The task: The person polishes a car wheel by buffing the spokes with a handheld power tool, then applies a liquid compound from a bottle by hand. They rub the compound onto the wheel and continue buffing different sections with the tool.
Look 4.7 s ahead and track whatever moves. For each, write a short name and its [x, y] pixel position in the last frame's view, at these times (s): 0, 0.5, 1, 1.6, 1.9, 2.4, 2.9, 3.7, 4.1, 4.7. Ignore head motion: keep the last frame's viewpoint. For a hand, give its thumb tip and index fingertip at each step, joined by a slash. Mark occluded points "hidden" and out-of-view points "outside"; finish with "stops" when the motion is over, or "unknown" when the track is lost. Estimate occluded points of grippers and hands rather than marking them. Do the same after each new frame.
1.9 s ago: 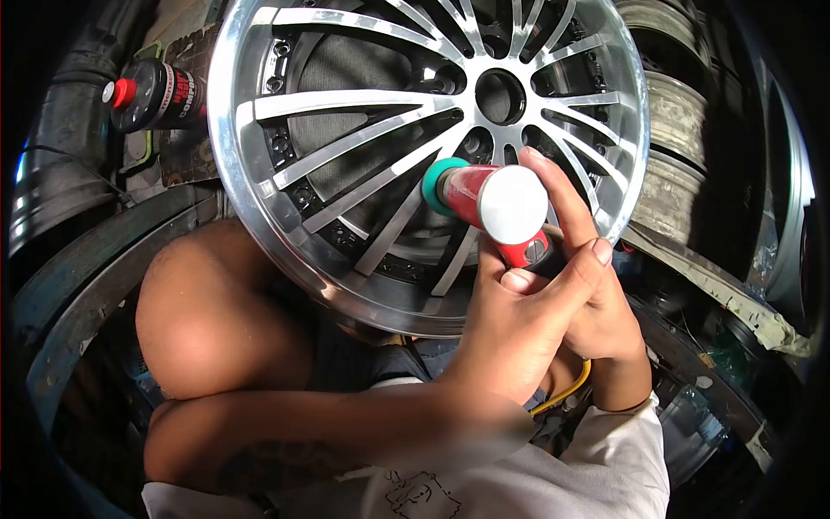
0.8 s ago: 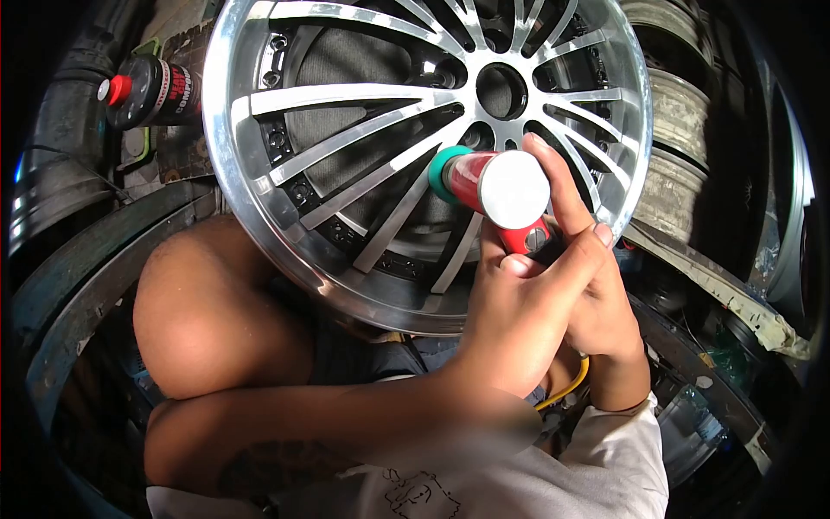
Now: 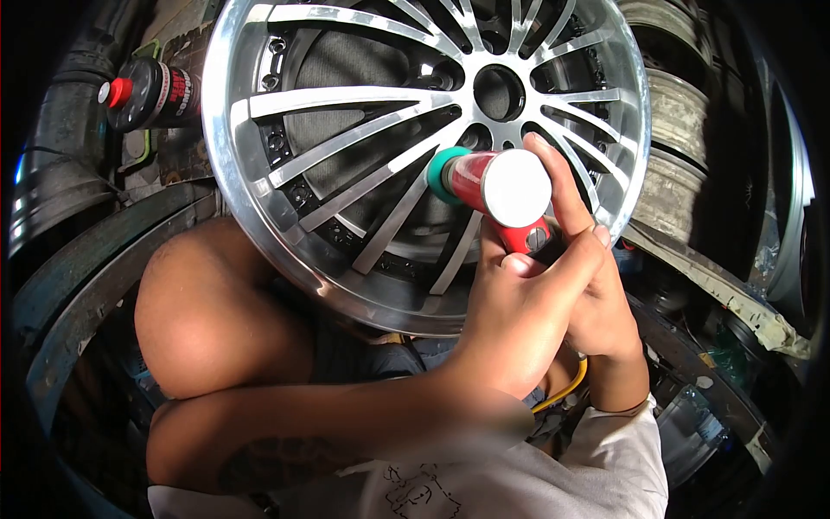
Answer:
left hand: [594, 231]/[529, 182] [622, 231]/[537, 167] [620, 234]/[540, 157] [597, 225]/[536, 177] [596, 234]/[537, 173] [605, 237]/[550, 169] [601, 234]/[542, 161] [602, 233]/[549, 166] [601, 232]/[552, 168] [604, 230]/[551, 157]
right hand: [507, 271]/[529, 140] [511, 261]/[526, 132] [509, 267]/[525, 132] [518, 257]/[524, 138] stops

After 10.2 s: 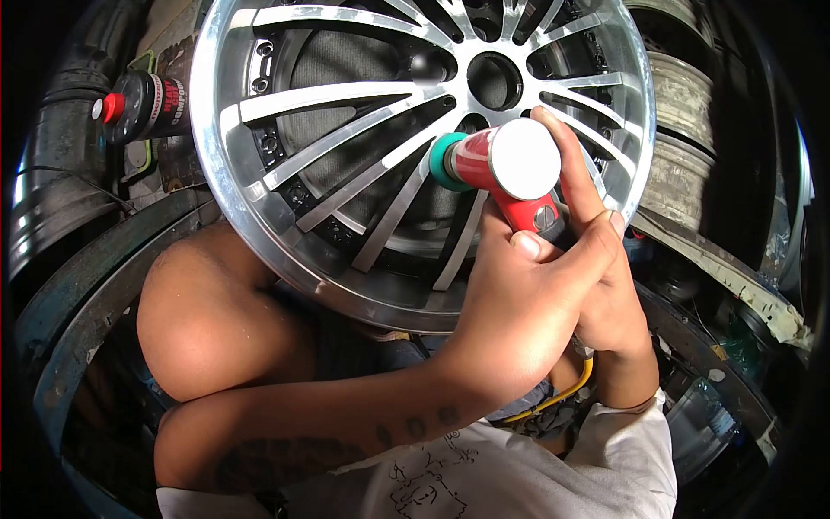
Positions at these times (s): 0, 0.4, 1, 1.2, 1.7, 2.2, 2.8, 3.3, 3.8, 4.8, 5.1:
left hand: [612, 221]/[557, 157] [607, 218]/[551, 148] [610, 220]/[563, 158] [609, 222]/[563, 160] [611, 213]/[551, 138] [611, 210]/[548, 137] [608, 208]/[548, 139] [637, 212]/[568, 140] [613, 217]/[557, 155] [611, 206]/[547, 135] [613, 215]/[558, 148]

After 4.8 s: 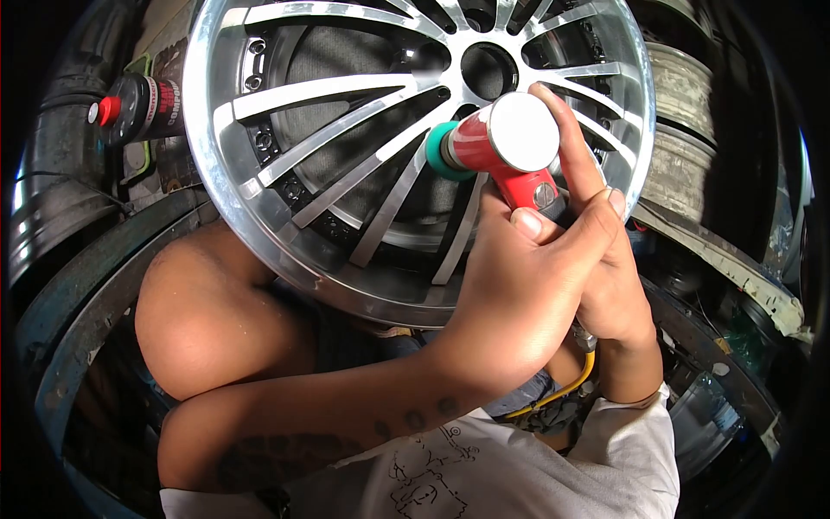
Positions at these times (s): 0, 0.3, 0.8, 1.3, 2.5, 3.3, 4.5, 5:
red pneumatic polisher with green pad: [511, 154] [512, 155] [512, 156] [516, 157] [513, 159] [525, 155] [660, 134] [731, 134]
left hand: [610, 194]/[544, 123] [612, 203]/[555, 137] [613, 197]/[547, 144] [610, 207]/[554, 143] [613, 201]/[550, 131] [622, 198]/[560, 128] [577, 291]/[563, 182] [660, 256]/[647, 243]
right hand: [512, 225]/[531, 95] [513, 227]/[533, 96] [511, 224]/[533, 91] [514, 230]/[536, 96] [515, 227]/[532, 96] [519, 228]/[543, 96] [663, 181]/[665, 90] [735, 159]/[726, 115]

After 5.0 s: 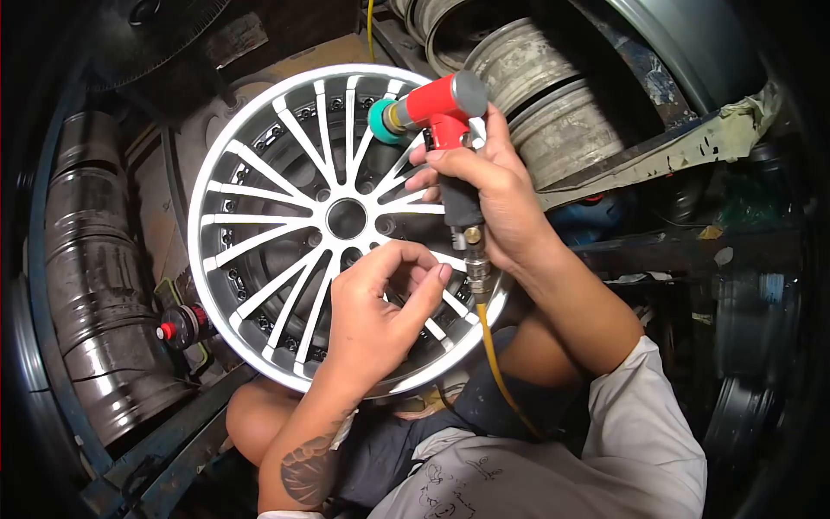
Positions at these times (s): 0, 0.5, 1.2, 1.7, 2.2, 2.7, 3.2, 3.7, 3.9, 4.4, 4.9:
red pneumatic polisher with green pad: [442, 126] [439, 131] [429, 137] [419, 143] [394, 154] [344, 242] [347, 252] [349, 258] stops
left hand: [442, 271]/[432, 270] [445, 262]/[427, 254] [440, 270]/[422, 263] [433, 269]/[419, 263] [435, 262]/[427, 250] [379, 253]/[389, 237] [363, 252]/[393, 245] [376, 255]/[402, 246] [374, 255]/[405, 247] [379, 257]/[403, 247] [385, 256]/[400, 249]
right hand: [436, 153]/[448, 104] [432, 146]/[448, 110] [424, 147]/[429, 125] [415, 144]/[414, 127] [378, 167]/[388, 135] [341, 269]/[341, 222] [338, 279]/[334, 232] [339, 287]/[330, 242] [340, 291]/[331, 242] [339, 297]/[340, 241] [334, 296]/[339, 241]

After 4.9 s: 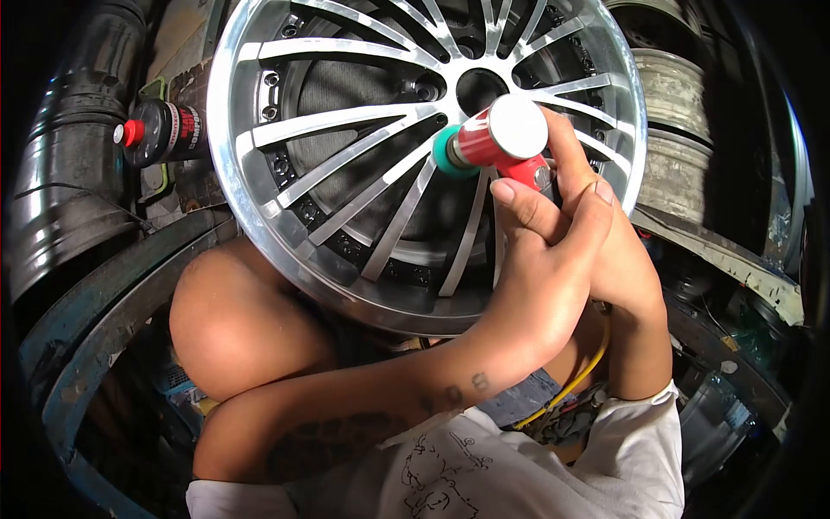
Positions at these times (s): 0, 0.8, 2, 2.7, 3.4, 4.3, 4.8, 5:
red pneumatic polisher with green pad: [510, 153] [514, 147] [707, 128] [713, 140] [708, 136] [697, 119] [710, 139] [713, 130]
left hand: [592, 189]/[565, 181] [586, 183]/[570, 187] [632, 241]/[617, 212] [631, 240]/[631, 232] [627, 242]/[632, 228] [619, 238]/[617, 230] [629, 240]/[617, 230] [631, 241]/[621, 238]
right hand: [494, 191]/[511, 119] [496, 190]/[511, 116] [731, 140]/[704, 100] [727, 153]/[708, 115] [724, 149]/[703, 113] [720, 139]/[689, 107] [735, 158]/[708, 121] [734, 150]/[699, 101]

